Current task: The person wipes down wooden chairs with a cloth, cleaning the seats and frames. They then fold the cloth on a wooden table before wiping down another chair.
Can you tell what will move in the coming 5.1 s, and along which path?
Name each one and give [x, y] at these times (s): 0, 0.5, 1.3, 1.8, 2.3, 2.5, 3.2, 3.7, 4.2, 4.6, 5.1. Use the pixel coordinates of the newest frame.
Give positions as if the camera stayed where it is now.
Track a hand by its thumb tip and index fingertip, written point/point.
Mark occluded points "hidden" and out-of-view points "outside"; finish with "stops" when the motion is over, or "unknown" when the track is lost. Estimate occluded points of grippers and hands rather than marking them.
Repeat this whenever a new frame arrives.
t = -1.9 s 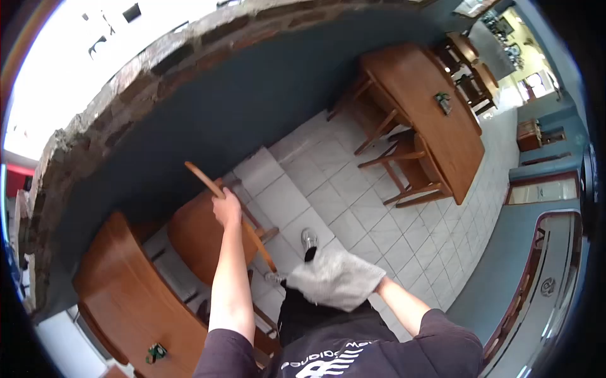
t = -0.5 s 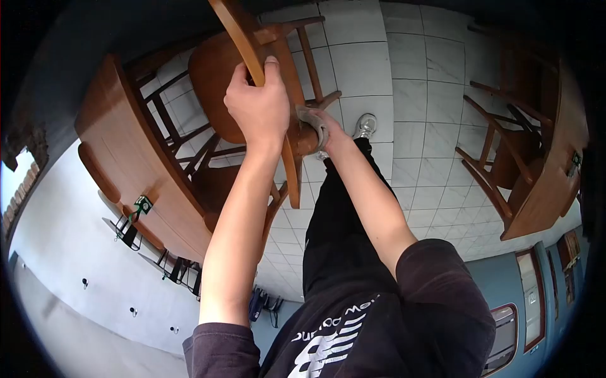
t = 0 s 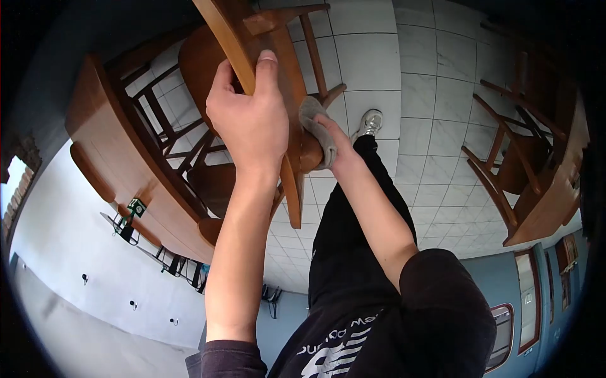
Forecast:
grey cloth: [316, 128] [316, 119] [314, 105] [312, 121] [310, 196] [309, 192] [281, 30] [300, 11] [306, 19] [301, 13] [301, 11]
wooden chair: [279, 94] [288, 91] [291, 107] [287, 115] [289, 108] [294, 114] [273, 93] [262, 80] [271, 62] [268, 61] [272, 65]
left hand: [270, 54]/[265, 61] [272, 54]/[265, 61] [267, 53]/[262, 60] [267, 53]/[259, 56] [267, 45]/[256, 55] [269, 47]/[260, 56] [233, 44]/[262, 52] [240, 48]/[263, 66] [234, 52]/[260, 81] [235, 45]/[262, 77] [229, 46]/[258, 78]
right hand: [314, 114]/[303, 117] [315, 106]/[307, 109] [312, 96]/[307, 100] [317, 132]/[312, 112] [297, 227]/[295, 179] [307, 192]/[289, 179] [279, 6]/outside [264, 21]/[258, 4] [271, 28]/[272, 11] [266, 21]/[269, 1] [271, 18]/outside

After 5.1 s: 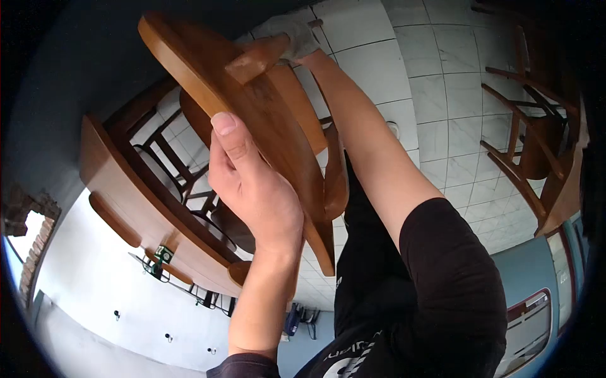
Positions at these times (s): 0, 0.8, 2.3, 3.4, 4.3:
grey cloth: [294, 36] [296, 63] [182, 74] [178, 13] [354, 168]
wooden chair: [270, 128] [262, 154] [222, 169] [215, 130] [221, 141]
left hand: [215, 117]/[259, 143] [199, 125]/[261, 131] [322, 194]/[296, 146] [324, 213]/[317, 198] [324, 213]/[321, 202]
right hand: [264, 49]/[266, 27] [284, 121]/[267, 78] [238, 91]/[167, 15] [165, 23]/[199, 21] [286, 72]/[269, 98]

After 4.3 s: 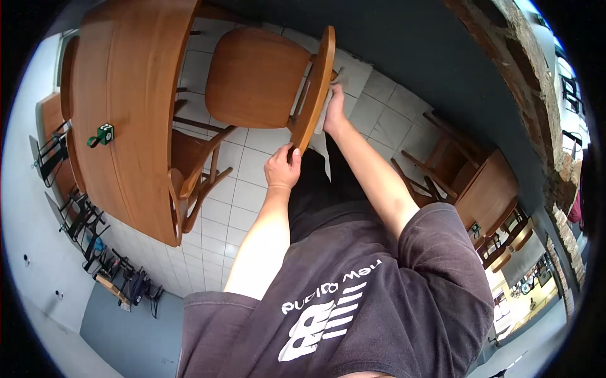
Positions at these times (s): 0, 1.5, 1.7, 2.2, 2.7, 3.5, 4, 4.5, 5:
grey cloth: [322, 137] [316, 158] [305, 161] [267, 151] [329, 120] [316, 49] [313, 47] [298, 104] [304, 116]
wooden chair: [270, 83] [276, 92] [275, 92] [271, 92] [266, 91] [260, 87] [257, 87] [255, 95] [254, 100]
right hand: [329, 85]/[309, 87] [311, 161]/[298, 158] [303, 152]/[287, 154] [299, 149]/[277, 144] [306, 133]/[301, 123] [312, 75]/[336, 40] [315, 46]/[322, 36] [300, 113]/[312, 92] [331, 116]/[302, 108]

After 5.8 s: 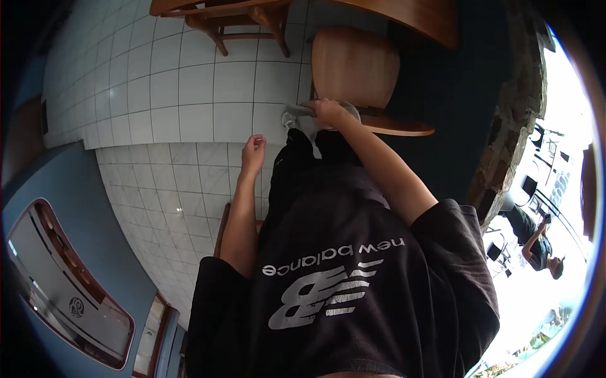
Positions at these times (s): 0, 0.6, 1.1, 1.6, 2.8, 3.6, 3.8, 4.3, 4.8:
grey cloth: [305, 115] [362, 114] [389, 110] [292, 121] [388, 120] [431, 130] [422, 121] [421, 117] [387, 117]
wooden chair: [354, 80] [365, 78] [375, 77] [372, 73] [372, 84] [369, 84] [370, 81] [370, 79] [367, 77]
left hand: [264, 138]/[261, 136] [323, 121]/[307, 111] [336, 113]/[305, 108] [302, 118]/[309, 118] [333, 120]/[304, 102] [332, 119]/[303, 102] [332, 119]/[303, 102] [335, 120]/[310, 103] [329, 123]/[311, 105]
right hand: [311, 118]/[305, 108] [364, 118]/[370, 111] [389, 118]/[393, 115] [295, 118]/[294, 111] [387, 117]/[393, 114] [408, 118]/[414, 122] [419, 120]/[435, 124] [421, 117]/[424, 119] [379, 116]/[389, 115]

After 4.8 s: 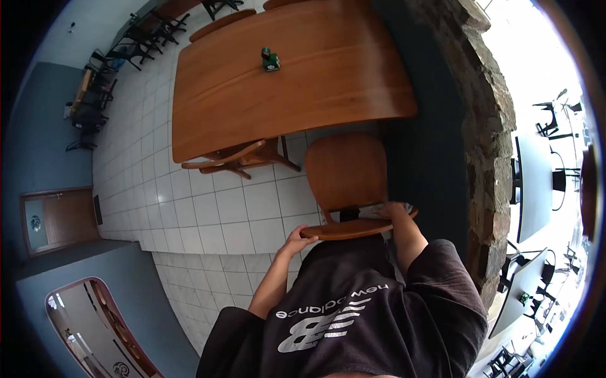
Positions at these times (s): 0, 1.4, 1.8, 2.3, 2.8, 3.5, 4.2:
grey cloth: [381, 210] [365, 144] [361, 147] [361, 136] [327, 143] [357, 143] [304, 140]
wooden chair: [347, 184] [333, 146] [331, 149] [333, 144] [372, 139] [331, 141] [355, 135]
left hand: [318, 238]/[306, 224] [291, 145]/[291, 148] [294, 145]/[294, 147] [296, 146]/[293, 147] [298, 149]/[285, 144] [307, 136]/[292, 139] [295, 148]/[295, 145]
right hand: [371, 213]/[384, 206] [373, 148]/[373, 143] [372, 155]/[370, 146] [366, 144]/[366, 134] [333, 156]/[330, 144] [371, 138]/[361, 130] [323, 142]/[315, 129]

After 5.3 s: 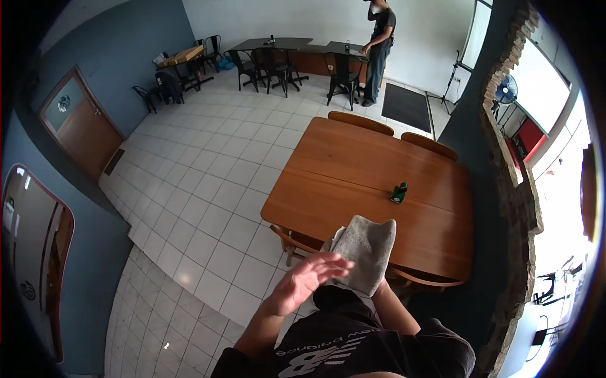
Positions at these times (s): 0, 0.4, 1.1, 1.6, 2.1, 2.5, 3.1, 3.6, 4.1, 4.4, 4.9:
grey cloth: [363, 251] [313, 214] [327, 227] [315, 253] [302, 257] [301, 286] [292, 311] [300, 281] [296, 292] [320, 274] [331, 280]
wooden chair: [298, 244] [298, 244] [298, 244] [330, 278] [317, 285] [316, 290] [313, 292] [318, 282] stops
left hand: [293, 280]/[337, 255] [219, 183]/[329, 144] [240, 189]/[244, 195] [308, 215]/[300, 214] [307, 214]/[299, 212] [307, 215]/[300, 213] [307, 215]/[301, 213] [307, 214]/[300, 213] [306, 214]/[300, 213] stops
right hand: [376, 236]/[348, 233] [324, 194]/[307, 194] [344, 217]/[334, 211] [296, 242]/[305, 251] [299, 248]/[312, 244] [296, 282]/[306, 289] [286, 305]/[296, 315] [312, 295]/[305, 286] [303, 302]/[310, 291] [319, 267]/[330, 275] [331, 269]/[343, 275]

